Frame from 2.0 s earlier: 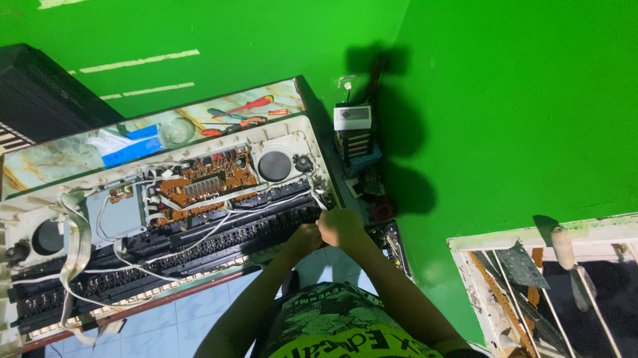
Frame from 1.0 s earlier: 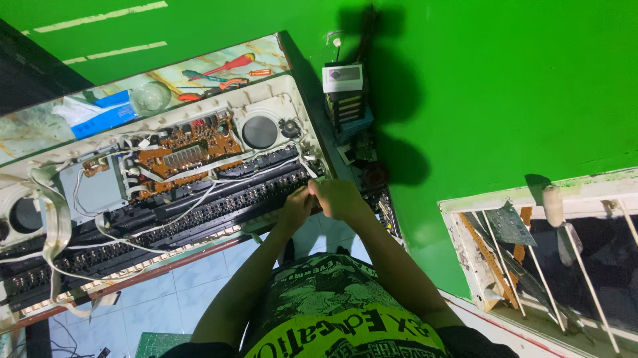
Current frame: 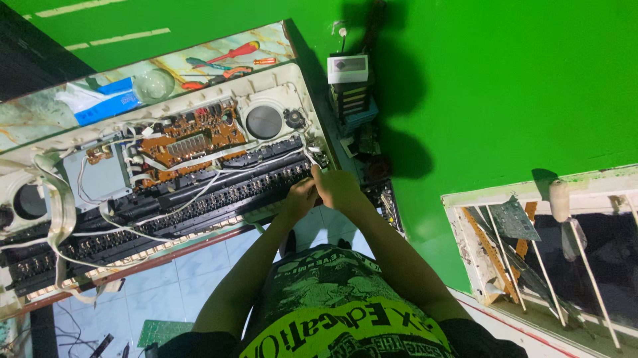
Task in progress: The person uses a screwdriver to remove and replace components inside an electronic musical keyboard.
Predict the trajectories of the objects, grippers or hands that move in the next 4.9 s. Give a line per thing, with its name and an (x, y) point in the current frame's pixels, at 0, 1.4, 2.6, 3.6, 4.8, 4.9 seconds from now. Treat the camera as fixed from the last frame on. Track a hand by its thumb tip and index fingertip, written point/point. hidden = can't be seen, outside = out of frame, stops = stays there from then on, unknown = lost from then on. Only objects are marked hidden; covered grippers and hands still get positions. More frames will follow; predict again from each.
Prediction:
left hand: (318, 188)/(319, 181) (316, 200)/(319, 196) (314, 204)/(318, 197) (312, 203)/(315, 200) stops
right hand: (324, 190)/(321, 176) (318, 197)/(325, 200) (308, 189)/(315, 201) (304, 182)/(313, 197) (304, 186)/(313, 201) (302, 187)/(316, 197)

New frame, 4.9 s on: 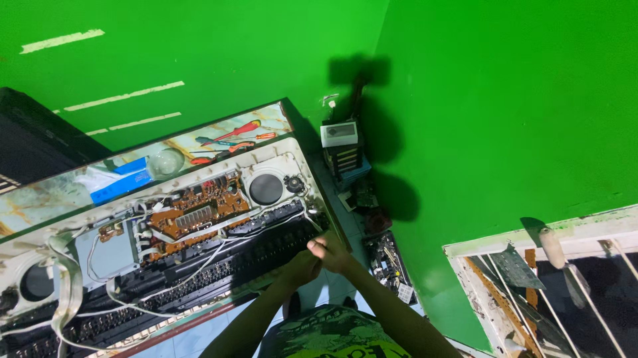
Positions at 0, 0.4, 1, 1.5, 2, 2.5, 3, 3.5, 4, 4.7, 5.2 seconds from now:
dark-handled screwdriver with long steel shaft: hidden hidden hidden hidden hidden hidden hidden (322, 242) (302, 247) (273, 236) hidden
left hand: (322, 262)/(323, 257) (322, 257)/(322, 254) (320, 254)/(319, 251) (319, 251)/(317, 250) (319, 255)/(321, 249) (320, 256)/(323, 245) (324, 250)/(325, 243) (323, 251)/(321, 247) (270, 258)/(272, 252) (250, 256)/(244, 248) (253, 216)/(247, 205)
right hand: (309, 243)/(323, 253) (310, 238)/(319, 253) (304, 237)/(315, 236) (320, 244)/(320, 237) (309, 247)/(305, 237) (320, 249)/(318, 233) (323, 241)/(323, 233) (329, 245)/(325, 238) (315, 250)/(311, 240) (288, 244)/(283, 235) (263, 207)/(260, 198)

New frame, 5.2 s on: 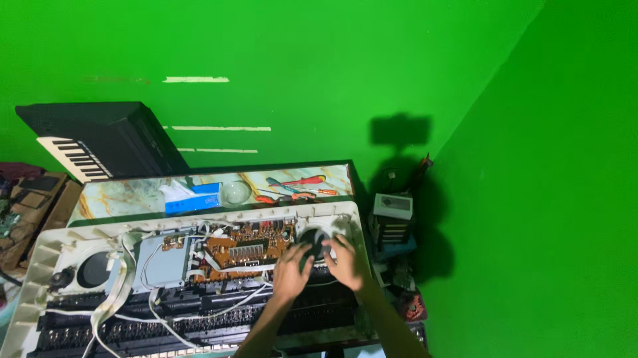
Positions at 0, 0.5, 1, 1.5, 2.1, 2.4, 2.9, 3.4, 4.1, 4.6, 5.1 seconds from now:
small orange-handled screwdriver: (323, 192) (323, 192) hidden hidden hidden hidden (316, 204) (324, 215) (344, 294) hidden hidden
left hand: (311, 257)/(308, 244) (303, 210)/(299, 197) (306, 196)/(304, 185) (305, 201)/(307, 190) (308, 207)/(309, 194) (307, 208)/(309, 196) (306, 202)/(310, 194) (311, 212)/(314, 207) (333, 289)/(339, 285) (354, 309)/(358, 304) (354, 318)/(360, 310)
right hand: (324, 251)/(324, 242) (314, 213)/(313, 203) (322, 197)/(319, 190) (318, 202)/(318, 196) (314, 204)/(317, 193) (317, 205)/(316, 196) (316, 206)/(322, 196) (325, 222)/(326, 212) (340, 299)/(346, 297) (356, 305)/(365, 308) (364, 310)/(372, 314)

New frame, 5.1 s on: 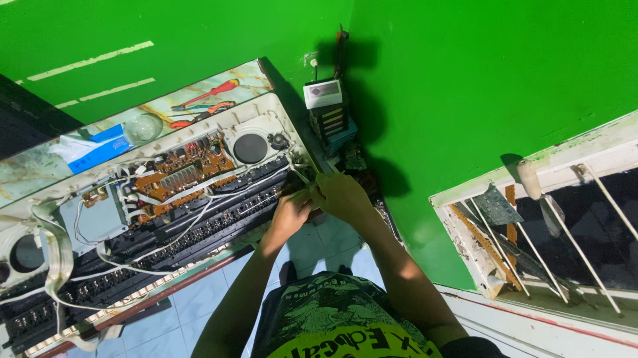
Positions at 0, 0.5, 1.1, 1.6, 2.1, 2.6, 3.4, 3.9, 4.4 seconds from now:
right hand: (312, 188)/(322, 190) (311, 189)/(321, 191) (313, 187)/(320, 187) (314, 189)/(321, 189) (314, 187)/(320, 186) (311, 184)/(316, 180) (319, 181)/(307, 174) (321, 185)/(317, 187) (322, 192)/(315, 193)

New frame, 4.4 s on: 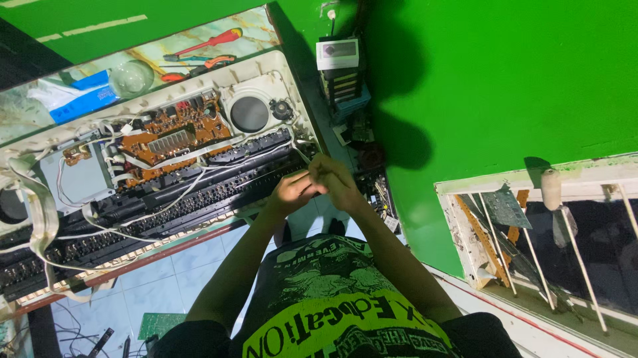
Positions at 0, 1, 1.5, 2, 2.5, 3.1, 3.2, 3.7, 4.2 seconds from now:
right hand: (324, 178)/(317, 179) (327, 171)/(319, 177) (315, 159)/(309, 158) (314, 167)/(308, 172) (315, 174)/(307, 178) (317, 162)/(312, 169) (322, 158)/(317, 170) (313, 170)/(318, 180) (315, 181)/(305, 175)

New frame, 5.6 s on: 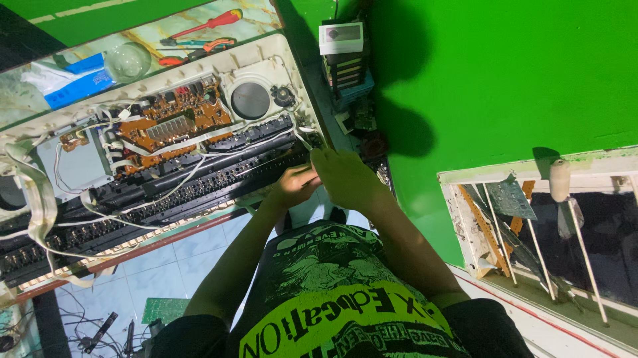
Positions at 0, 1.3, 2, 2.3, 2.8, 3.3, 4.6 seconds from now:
left hand: (323, 180)/(327, 173) (313, 178)/(312, 171) (315, 167)/(316, 163) (319, 165)/(321, 160) (319, 172)/(322, 168) (316, 179)/(320, 175) (313, 170)/(310, 165)
right hand: (324, 179)/(318, 164) (315, 180)/(318, 178) (312, 182)/(314, 182) (307, 187)/(309, 191) (302, 189)/(307, 189) (301, 182)/(308, 179) (303, 169)/(310, 170)

